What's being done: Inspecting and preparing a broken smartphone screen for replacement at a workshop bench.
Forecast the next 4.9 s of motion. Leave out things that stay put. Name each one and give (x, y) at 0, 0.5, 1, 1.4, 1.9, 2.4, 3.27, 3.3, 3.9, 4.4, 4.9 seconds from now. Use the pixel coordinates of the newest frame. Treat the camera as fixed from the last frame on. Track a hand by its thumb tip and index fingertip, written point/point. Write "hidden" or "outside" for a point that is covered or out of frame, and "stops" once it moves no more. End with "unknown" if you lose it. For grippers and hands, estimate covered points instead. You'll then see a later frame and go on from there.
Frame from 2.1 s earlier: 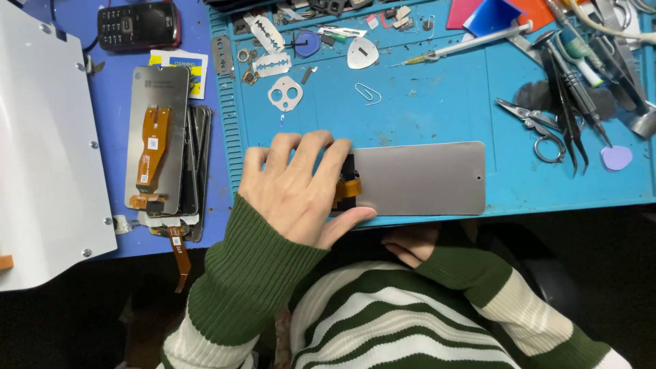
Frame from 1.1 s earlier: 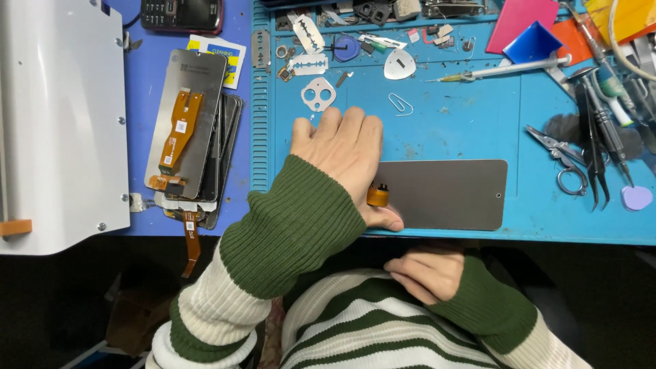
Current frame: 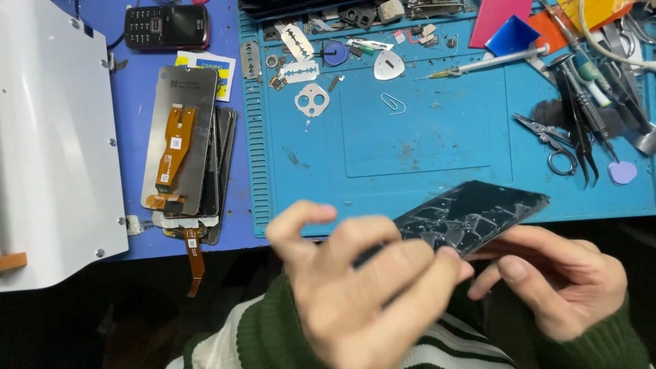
cracked smartphone screen: (441, 228) (460, 190) (431, 178) (430, 173) (425, 151) (417, 169) (415, 173) (416, 173) (421, 173) (418, 179) (422, 181)
left hand: (468, 258)/(448, 265) (498, 338)/(474, 279) (382, 172)/(379, 152) (376, 173)/(371, 177) (378, 156)/(374, 159) (376, 175)/(372, 175) (383, 158)/(377, 159) (383, 158)/(377, 160) (386, 161)/(383, 164) (382, 165)/(384, 147) (389, 152)/(377, 160)
right hand: (507, 258)/(486, 225) (490, 196)/(481, 163) (469, 184)/(469, 159) (479, 162)/(489, 152) (467, 130)/(482, 132) (460, 146)/(480, 142) (453, 158)/(468, 158) (454, 158)/(468, 158) (481, 127)/(494, 123) (480, 140)/(497, 133) (494, 147)/(498, 145)

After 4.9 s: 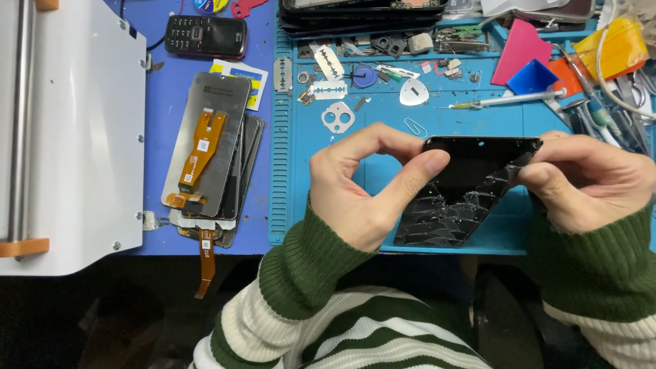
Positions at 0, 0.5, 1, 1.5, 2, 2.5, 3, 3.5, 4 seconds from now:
cracked smartphone screen: (459, 191) (464, 196) (459, 193) (454, 187) (457, 186) (452, 187) (452, 190) (444, 200) (452, 201)
left hand: (442, 156)/(427, 164) (443, 161)/(431, 169) (446, 146)/(448, 146) (443, 128)/(443, 138) (447, 128)/(461, 127) (462, 126)/(459, 135) (468, 136)/(469, 125) (479, 131)/(474, 141) (435, 128)/(434, 140)
right hand: (525, 166)/(527, 165) (530, 145)/(542, 145) (524, 137)/(534, 138) (559, 152)/(523, 124) (522, 128)/(534, 123) (569, 140)/(521, 127) (510, 122)/(516, 120) (508, 141)/(507, 135) (515, 136)/(514, 137)

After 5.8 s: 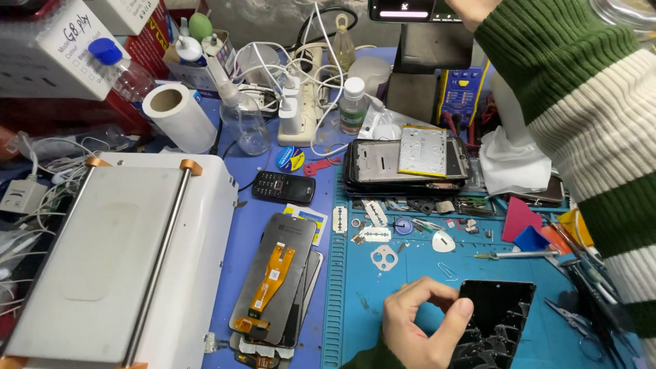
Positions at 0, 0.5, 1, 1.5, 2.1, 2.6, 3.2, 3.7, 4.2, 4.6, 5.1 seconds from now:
cracked smartphone screen: (488, 333) (490, 327) (490, 328) (481, 325) (479, 327) (472, 329) (471, 328) (472, 324) stops
left hand: (467, 297)/(464, 309) (471, 296)/(466, 305) (470, 296)/(465, 305) (462, 299)/(462, 307) (457, 299)/(460, 275) (450, 286)/(451, 294) (433, 288)/(450, 286) (435, 289)/(446, 282) (435, 286)/(450, 283) (411, 267)/(399, 237) (432, 279)/(433, 265)

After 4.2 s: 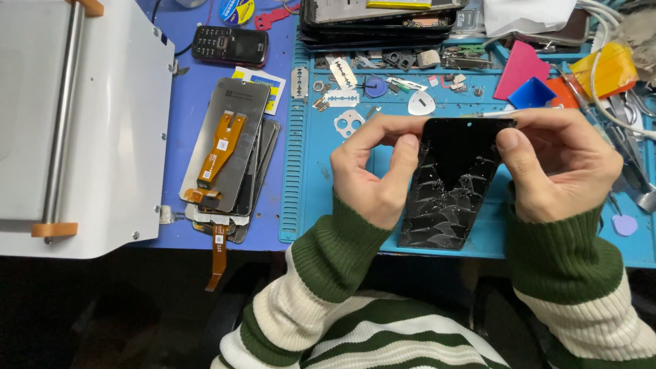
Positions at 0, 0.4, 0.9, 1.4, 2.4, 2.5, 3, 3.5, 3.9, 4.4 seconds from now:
left hand: (409, 134)/(429, 132) (383, 115)/(369, 78) (406, 128)/(410, 110) (428, 125)/(429, 146) (428, 125)/(433, 134) (429, 125)/(433, 135) (428, 126)/(432, 136) (430, 125)/(435, 138) stops
right hand: (505, 128)/(512, 121) (502, 128)/(509, 121) (503, 128)/(510, 121) (503, 130)/(511, 133) (519, 119)/(522, 119) (523, 123)/(522, 120) (518, 132)/(513, 120) (525, 138)/(517, 127) (516, 137)/(509, 131) (512, 142)/(515, 137)

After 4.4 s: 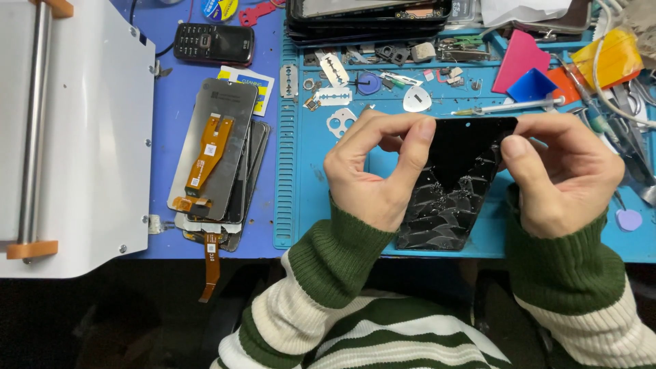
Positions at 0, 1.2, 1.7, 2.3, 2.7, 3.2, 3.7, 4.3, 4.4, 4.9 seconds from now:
right hand: (511, 135)/(513, 129) (508, 134)/(503, 132) (499, 134)/(499, 135) (496, 136)/(497, 135) (492, 141)/(494, 140) (491, 147)/(492, 142) (495, 148)/(496, 142) (511, 155)/(501, 147) (509, 143)/(503, 147) (493, 144)/(490, 151)

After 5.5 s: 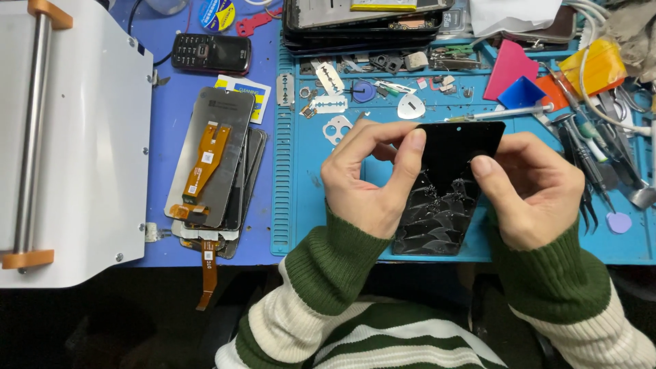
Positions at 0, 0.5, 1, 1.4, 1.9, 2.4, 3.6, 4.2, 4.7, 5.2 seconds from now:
right hand: (477, 160)/(480, 153) (478, 166)/(482, 156) (501, 133)/(496, 127) (502, 134)/(496, 124) (500, 152)/(498, 132) (499, 157)/(491, 147) (489, 147)/(487, 161) (487, 153)/(486, 162) (495, 154)/(489, 156) (479, 159)/(476, 160)

